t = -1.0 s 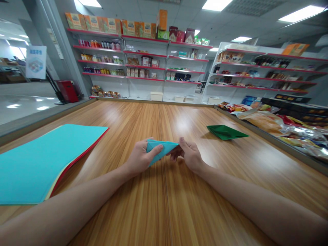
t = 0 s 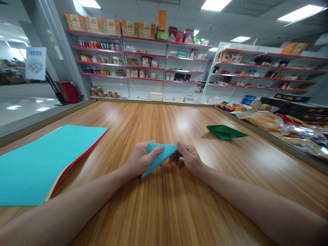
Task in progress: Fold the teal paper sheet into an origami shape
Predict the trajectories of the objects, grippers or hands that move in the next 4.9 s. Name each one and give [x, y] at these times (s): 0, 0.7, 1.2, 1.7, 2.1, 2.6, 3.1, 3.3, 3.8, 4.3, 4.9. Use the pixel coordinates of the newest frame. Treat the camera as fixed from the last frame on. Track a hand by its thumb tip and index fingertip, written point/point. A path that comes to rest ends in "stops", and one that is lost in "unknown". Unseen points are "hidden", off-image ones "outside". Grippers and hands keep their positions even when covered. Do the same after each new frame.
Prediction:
right hand: [176, 144]/[171, 160] [173, 148]/[172, 165] [173, 147]/[170, 164] [176, 146]/[178, 168] [171, 151]/[173, 166] [176, 144]/[177, 163] [174, 146]/[172, 167] [173, 147]/[171, 167] [170, 151]/[169, 170] [175, 144]/[173, 165] [175, 143]/[170, 163]

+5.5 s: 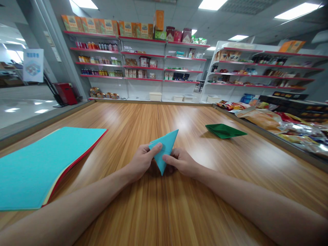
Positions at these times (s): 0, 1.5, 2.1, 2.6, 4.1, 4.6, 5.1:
folded teal paper triangle: [163, 149] [160, 143] [160, 143] [159, 141] [165, 152] [167, 158] [168, 161]
left hand: [162, 144]/[162, 157] [158, 143]/[154, 156] [157, 143]/[154, 155] [157, 141]/[153, 153] [164, 150]/[157, 163] [167, 154]/[157, 168] [167, 157]/[158, 170]
right hand: [164, 156]/[167, 168] [168, 153]/[168, 175] [168, 154]/[175, 175] [167, 154]/[178, 169] [167, 151]/[174, 167] stops

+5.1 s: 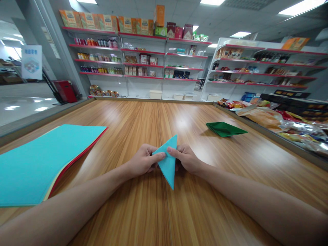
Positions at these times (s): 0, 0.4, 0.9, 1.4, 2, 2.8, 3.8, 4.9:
folded teal paper triangle: [168, 159] [168, 162] [168, 165] [168, 166] [167, 162] [166, 160] [166, 151] [161, 142]
left hand: [167, 154]/[158, 167] [167, 156]/[157, 167] [167, 159]/[156, 169] [167, 160]/[155, 170] [167, 155]/[158, 165] [164, 154]/[157, 163] [163, 147]/[155, 158] [158, 140]/[150, 152]
right hand: [168, 148]/[173, 164] [170, 146]/[174, 163] [174, 141]/[178, 159] [176, 139]/[182, 154] [173, 141]/[178, 160] [168, 149]/[173, 168] [167, 152]/[168, 172] [164, 159]/[168, 178]

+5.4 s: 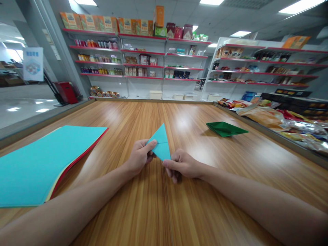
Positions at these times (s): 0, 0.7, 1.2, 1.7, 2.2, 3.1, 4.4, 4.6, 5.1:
folded teal paper triangle: [161, 143] [160, 144] [160, 144] [160, 142] [159, 141] [165, 153] [168, 164] [168, 165] [170, 167]
left hand: [158, 141]/[150, 153] [156, 140]/[149, 151] [157, 140]/[149, 152] [157, 138]/[150, 151] [156, 138]/[149, 151] [164, 147]/[155, 158] [168, 153]/[158, 167] stops
right hand: [163, 162]/[170, 177] [163, 166]/[171, 177] [162, 164]/[173, 176] [162, 163]/[171, 180] [162, 160]/[170, 181] [166, 153]/[171, 173] [172, 143]/[179, 161] [172, 142]/[179, 160] [175, 141]/[181, 160]

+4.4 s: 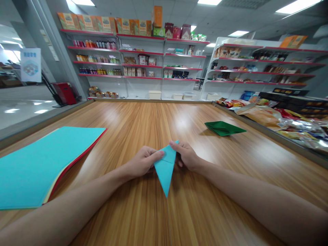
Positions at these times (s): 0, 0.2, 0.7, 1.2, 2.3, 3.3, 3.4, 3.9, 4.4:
folded teal paper triangle: [166, 164] [165, 165] [167, 167] [160, 166] [162, 166] [164, 157] [163, 157] [164, 154] [163, 149]
left hand: [165, 153]/[155, 167] [165, 153]/[154, 167] [166, 154]/[153, 167] [163, 152]/[148, 162] [163, 154]/[149, 165] [162, 148]/[155, 163] [162, 147]/[154, 161] [161, 144]/[155, 160] [158, 140]/[149, 156]
right hand: [170, 143]/[177, 161] [169, 142]/[177, 160] [173, 141]/[179, 159] [172, 145]/[185, 163] [173, 139]/[183, 158] [165, 154]/[169, 175] [165, 155]/[170, 175] [163, 160]/[161, 178] [161, 165]/[164, 181]

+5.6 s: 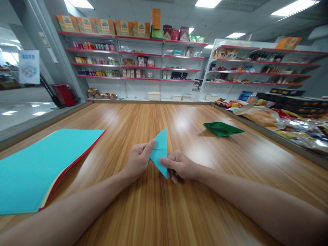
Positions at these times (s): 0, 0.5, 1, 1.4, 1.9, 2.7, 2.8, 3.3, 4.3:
folded teal paper triangle: [160, 152] [162, 153] [156, 148] [155, 145] [155, 145] [164, 161] [165, 161] [165, 161] [167, 167]
left hand: [156, 141]/[146, 157] [158, 145]/[150, 161] [150, 140]/[143, 156] [149, 139]/[142, 155] [148, 137]/[142, 154] [162, 149]/[152, 165] [162, 149]/[151, 165] [163, 150]/[153, 165] [167, 153]/[153, 165]
right hand: [161, 159]/[169, 178] [164, 152]/[172, 176] [158, 160]/[167, 183] [157, 162]/[169, 180] [159, 165]/[172, 183] [164, 153]/[173, 174] [164, 154]/[173, 175] [166, 152]/[175, 170] [174, 140]/[182, 157]

